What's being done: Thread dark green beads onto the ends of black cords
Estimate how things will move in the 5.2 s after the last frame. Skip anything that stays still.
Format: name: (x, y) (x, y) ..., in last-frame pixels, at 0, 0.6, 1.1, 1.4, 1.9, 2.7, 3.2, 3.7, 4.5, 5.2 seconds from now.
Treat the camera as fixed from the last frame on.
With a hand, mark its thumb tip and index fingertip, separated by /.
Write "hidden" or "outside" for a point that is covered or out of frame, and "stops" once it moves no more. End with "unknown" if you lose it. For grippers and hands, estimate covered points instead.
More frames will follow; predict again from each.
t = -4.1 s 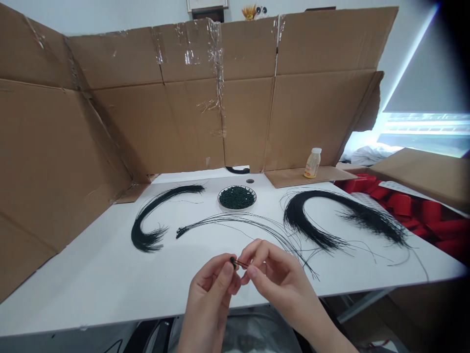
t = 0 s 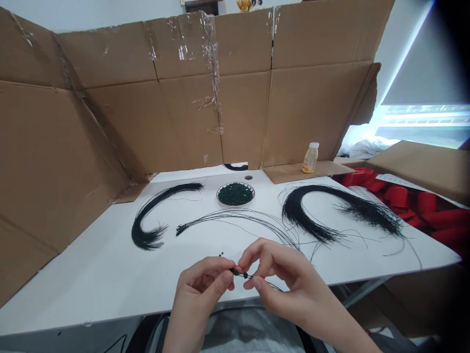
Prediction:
black cord: (272, 285) (272, 285) (271, 289) (268, 293) (272, 294) (275, 294) (274, 291) (274, 292) (274, 295) (275, 289)
dark green bead: (235, 272) (235, 270) (235, 275) (238, 278) (240, 280) (242, 280) (242, 275) (243, 279) (242, 279) (243, 275)
left hand: (234, 268)/(233, 266) (236, 265)/(234, 265) (232, 275)/(228, 275) (233, 276)/(226, 275) (235, 275)/(229, 278) (236, 277)/(233, 281) (236, 273)/(233, 268) stops
right hand: (254, 283)/(268, 292) (252, 281)/(264, 290) (246, 284)/(262, 297) (249, 292)/(263, 303) (252, 297)/(269, 304) (253, 296)/(269, 304) (256, 288)/(269, 296) (256, 290)/(267, 297) (256, 293)/(268, 300) (254, 285)/(271, 294)

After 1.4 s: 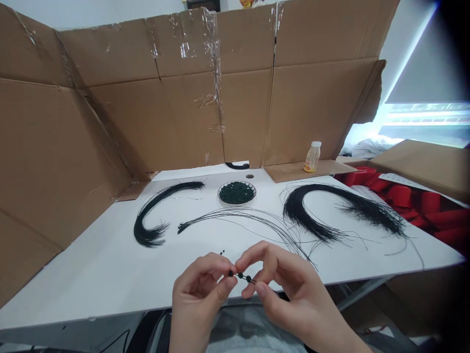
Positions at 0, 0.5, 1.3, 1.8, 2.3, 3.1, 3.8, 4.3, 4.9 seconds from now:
black cord: (270, 290) (274, 291) (277, 291) (275, 288) (276, 290) (276, 292) (277, 286) (257, 281) (269, 254)
dark green bead: (248, 278) (250, 281) (250, 280) (250, 275) (250, 277) (250, 279) (250, 275) (251, 277) (263, 252)
dark green bead: (240, 276) (242, 278) (244, 278) (244, 273) (245, 276) (244, 277) (245, 273) (246, 276) (259, 252)
dark green bead: (231, 274) (234, 275) (237, 275) (238, 270) (238, 273) (238, 273) (239, 273) (242, 275) (254, 251)
left hand: (235, 273)/(228, 272) (237, 272)/(232, 275) (238, 274)/(235, 278) (238, 271)/(235, 266) (238, 272)/(235, 268) (237, 272)/(234, 268) (240, 271)/(236, 268) (247, 272)/(239, 272) (220, 253)/(222, 241)
right hand: (251, 289)/(265, 300) (254, 294)/(271, 301) (255, 293)/(271, 301) (258, 285)/(271, 293) (258, 288)/(269, 294) (258, 290)/(270, 297) (256, 282)/(273, 291) (255, 283)/(267, 292) (263, 254)/(271, 268)

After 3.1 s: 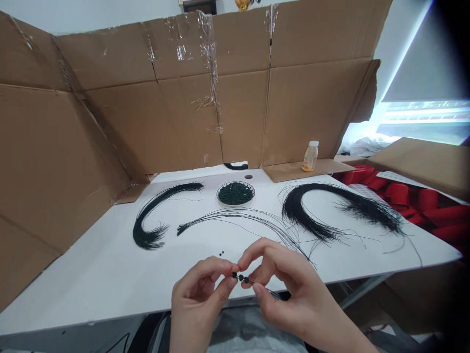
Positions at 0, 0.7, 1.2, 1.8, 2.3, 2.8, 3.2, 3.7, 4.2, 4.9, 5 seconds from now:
black cord: (272, 292) (273, 287) (253, 281) (265, 255) (267, 252) (263, 252) (261, 261) (252, 264) stops
dark green bead: (246, 279) (247, 276) (247, 278) (260, 253) (263, 250) (248, 248) (245, 258) (245, 262) stops
dark green bead: (241, 277) (241, 274) (243, 277) (255, 253) (258, 249) (245, 248) (243, 257) (241, 261) stops
dark green bead: (234, 275) (236, 274) (239, 276) (251, 252) (254, 248) (241, 247) (239, 256) (237, 260) (237, 261) stops
dark green bead: (220, 254) (220, 254) (220, 254) (220, 254) (223, 254) (225, 255) (227, 255) (228, 256) (228, 257) (231, 261) (231, 261)
dark green bead: (223, 252) (223, 252) (223, 252) (223, 252) (224, 254) (226, 257) (227, 259) (228, 260) (229, 261) hidden hidden
left hand: (234, 273)/(230, 269) (236, 272)/(232, 269) (244, 273)/(235, 273) (218, 254)/(220, 242) (220, 253)/(227, 255) (235, 249)/(234, 252) (227, 252)/(231, 257) (228, 251)/(231, 253) (229, 256)/(231, 257) (232, 256)/(235, 259) (233, 256)/(235, 258)
right hand: (255, 291)/(266, 298) (253, 283)/(269, 291) (252, 283)/(264, 292) (259, 255)/(267, 269) (265, 251)/(273, 266) (248, 250)/(255, 260) (246, 263)/(258, 270) (247, 269)/(259, 276) (248, 271)/(259, 276) stops

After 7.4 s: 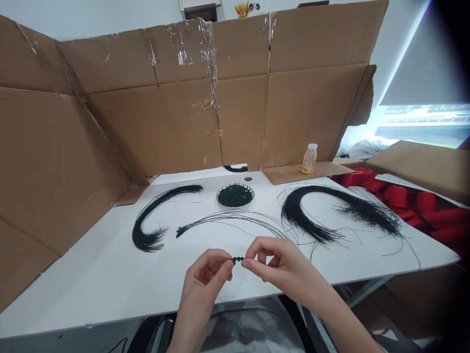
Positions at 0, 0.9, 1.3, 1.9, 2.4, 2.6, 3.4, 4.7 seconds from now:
black cord: (248, 260) (259, 264) (265, 265) (266, 272) (265, 274) (264, 274) (263, 276) (251, 263)
left hand: (234, 256)/(230, 259) (236, 260)/(236, 267) (236, 261)/(235, 263) (233, 261)/(228, 254) (233, 261)/(227, 254) (233, 259)/(228, 254) (233, 259)/(230, 255) (232, 257)/(231, 270)
right hand: (240, 262)/(246, 270) (240, 266)/(243, 267) (243, 263)/(248, 269) (236, 262)/(244, 270) (236, 265)/(244, 271) (238, 265)/(244, 271) (238, 269)/(243, 275) (235, 263)/(238, 266)

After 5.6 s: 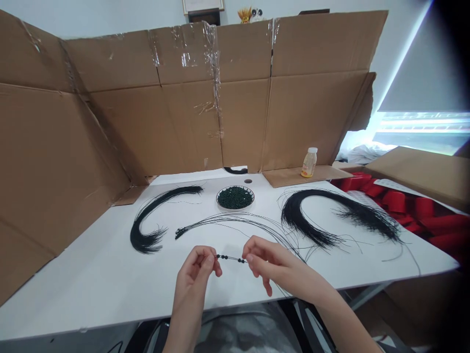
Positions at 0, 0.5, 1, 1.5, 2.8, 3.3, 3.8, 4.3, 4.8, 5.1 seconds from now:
black cord: (234, 259) (235, 259) (252, 258) (253, 255) (259, 264) (254, 270) (258, 276) (234, 282) (246, 232) (244, 213)
dark green bead: (239, 260) (241, 259) (240, 259) (244, 255) (244, 270) hidden hidden hidden hidden hidden
dark green bead: (226, 258) (228, 258) (237, 259) (240, 255) (241, 273) hidden hidden hidden hidden hidden
dark green bead: (223, 257) (226, 258) (234, 259) (236, 256) (238, 274) hidden hidden hidden hidden hidden
dark green bead: (218, 256) (221, 258) (231, 260) (233, 256) (235, 277) hidden hidden hidden hidden hidden
left hand: (217, 248)/(215, 260) (218, 251)/(217, 262) (222, 255)/(221, 267) (228, 256)/(226, 260) (232, 280)/(235, 290) (238, 288)/(236, 288) (242, 296)/(239, 296) (214, 275)/(219, 266) (168, 222)/(166, 223) (184, 223)/(181, 221)
right hand: (244, 252)/(246, 265) (245, 262)/(249, 266) (243, 261)/(249, 264) (244, 265)/(253, 263) (243, 275)/(254, 271) (240, 284)/(251, 277) (244, 291)/(252, 286) (249, 293)/(250, 301) (322, 243)/(324, 256) (295, 219)/(298, 225)

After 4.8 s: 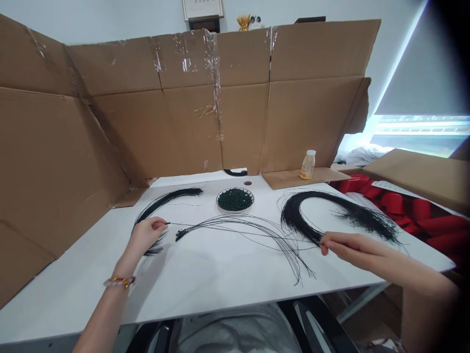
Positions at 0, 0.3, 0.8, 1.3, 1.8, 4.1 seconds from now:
black cord: (246, 233) (244, 215) stops
left hand: (168, 225)/(166, 226) (184, 225)/(181, 223) (158, 237)/(156, 234) (152, 250)/(156, 252) (155, 252)/(160, 252) (124, 246)/(132, 237)
right hand: (320, 244)/(323, 257) (294, 221)/(297, 227) (286, 236)/(288, 235) (261, 249)/(261, 254) (164, 257)/(166, 249) (251, 263)/(250, 267)

